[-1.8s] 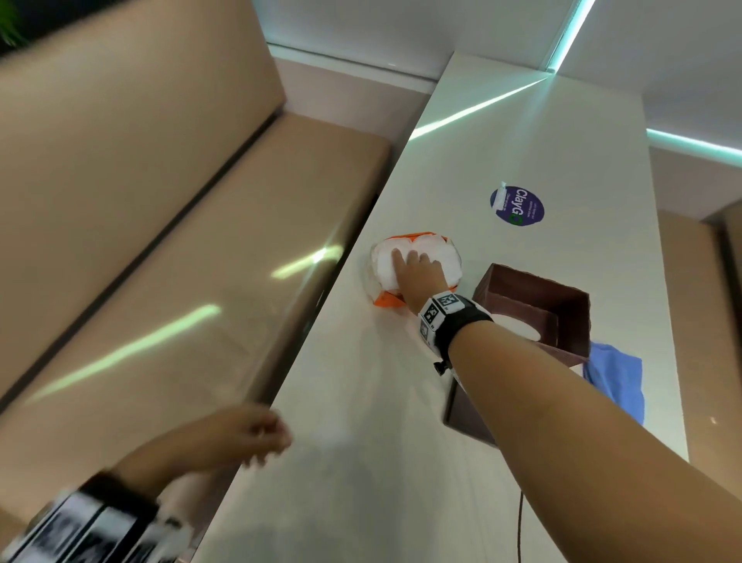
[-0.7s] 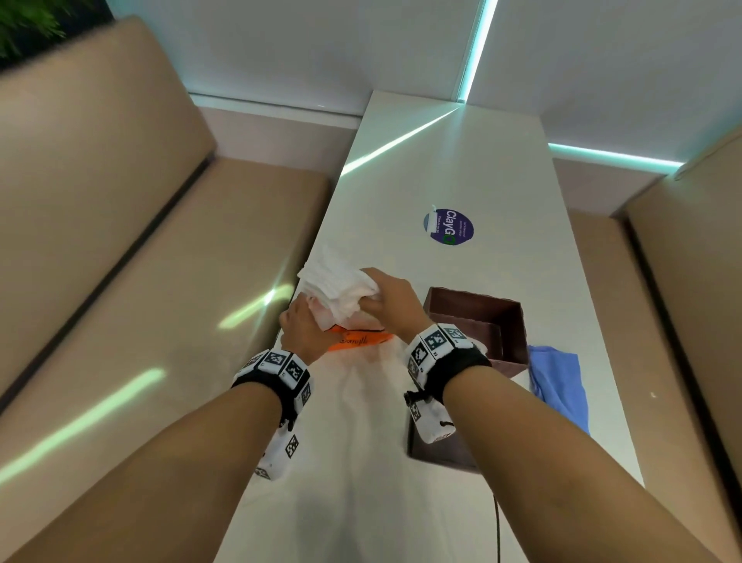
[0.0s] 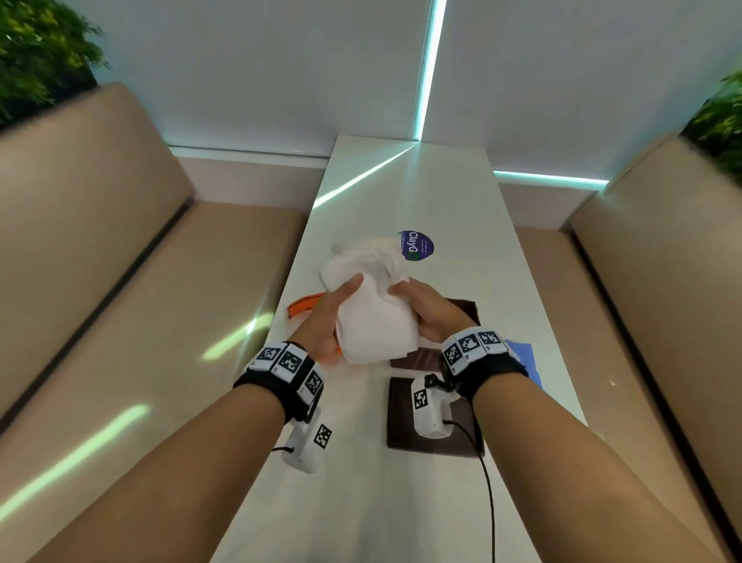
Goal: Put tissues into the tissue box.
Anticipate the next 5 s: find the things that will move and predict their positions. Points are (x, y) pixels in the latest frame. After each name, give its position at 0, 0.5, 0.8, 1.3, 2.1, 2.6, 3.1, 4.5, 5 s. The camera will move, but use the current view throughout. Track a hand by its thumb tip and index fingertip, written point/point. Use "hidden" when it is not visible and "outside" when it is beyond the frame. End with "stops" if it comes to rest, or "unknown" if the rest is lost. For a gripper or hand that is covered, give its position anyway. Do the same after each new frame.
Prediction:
white tissue stack: (369, 304) (399, 318) (400, 330) (406, 340) (417, 331) (397, 318) (396, 308) (443, 316) (426, 324)
left hand: (361, 276)/(377, 291) (409, 307)/(406, 304) (419, 328)/(404, 303) (417, 340)/(414, 316) (389, 311)/(414, 309) (406, 307)/(402, 300) (362, 285)/(383, 282) (425, 301)/(408, 287) (399, 327)/(392, 301)
right hand: (381, 284)/(374, 283) (394, 321)/(405, 280) (408, 321)/(407, 275) (406, 329)/(414, 293) (422, 276)/(420, 274) (389, 294)/(410, 284) (413, 297)/(431, 276) (461, 313)/(473, 293) (458, 322)/(469, 295)

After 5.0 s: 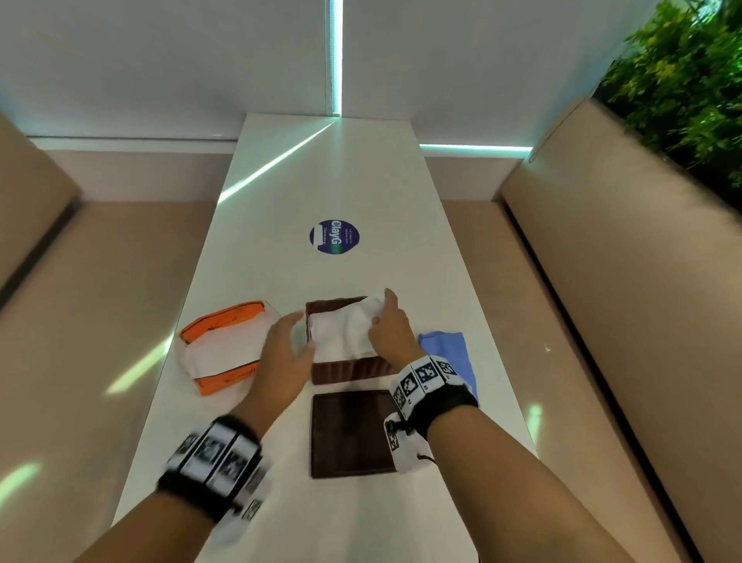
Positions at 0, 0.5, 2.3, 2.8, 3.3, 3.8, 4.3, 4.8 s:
white tissue stack: (344, 331) hidden hidden (327, 349) stops
white tissue stack: (225, 348) (225, 348) (225, 348) hidden hidden hidden (209, 344) (230, 282)
orange plastic tissue wrapper: (226, 347) (226, 347) (226, 347) (226, 347) (226, 347) (226, 347) (218, 350) (160, 401)

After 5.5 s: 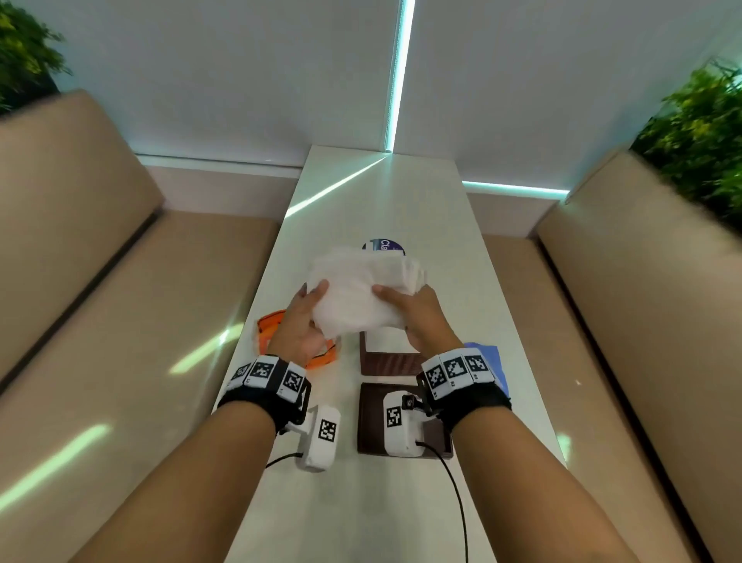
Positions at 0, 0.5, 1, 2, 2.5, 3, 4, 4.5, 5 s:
white tissue stack: (359, 290) (345, 282) (355, 302) (354, 310) (373, 297) (376, 307) (351, 323) (346, 337) (364, 351)
left hand: (337, 277)/(332, 277) (335, 267)/(349, 262) (323, 271)/(351, 273) (319, 280)/(351, 284) (331, 286)/(349, 280) (313, 280)/(334, 277) (318, 295)/(357, 296) (307, 336)/(324, 343) (337, 306)/(351, 310)
right hand: (371, 289)/(382, 278) (356, 299)/(366, 273) (362, 277)/(374, 300) (365, 325)/(361, 288) (399, 278)/(411, 276) (394, 288)/(398, 280) (359, 290)/(358, 300) (361, 302)/(368, 328) (375, 343)/(369, 321)

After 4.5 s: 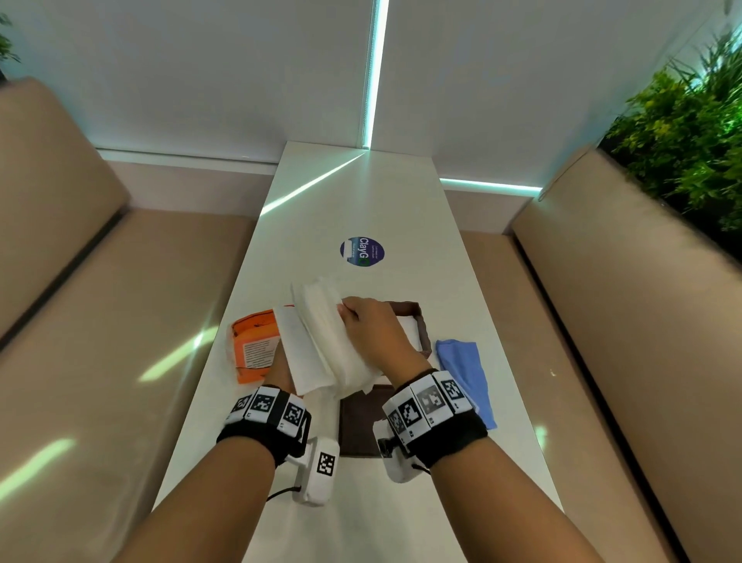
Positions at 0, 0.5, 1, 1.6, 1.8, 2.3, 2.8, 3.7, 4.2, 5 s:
white tissue stack: (325, 339) (343, 353) (349, 326) (370, 329) (373, 323) (375, 329) (376, 330) (376, 326) (382, 321) (374, 329)
left hand: (284, 339)/(302, 345) (314, 308)/(329, 312) (335, 312)/(340, 306) (358, 310)/(343, 286) (359, 309)/(357, 295) (361, 313)/(358, 302) (363, 312)/(359, 300) (355, 298)/(349, 293) (361, 319)/(357, 294) (361, 321)/(350, 305)
right hand: (339, 304)/(346, 330) (354, 345)/(348, 322) (369, 321)/(370, 311) (387, 306)/(399, 297) (398, 301)/(404, 276) (386, 301)/(393, 296) (389, 298)/(391, 294) (414, 304)/(411, 303) (406, 306)/(409, 288) (398, 339)/(394, 317)

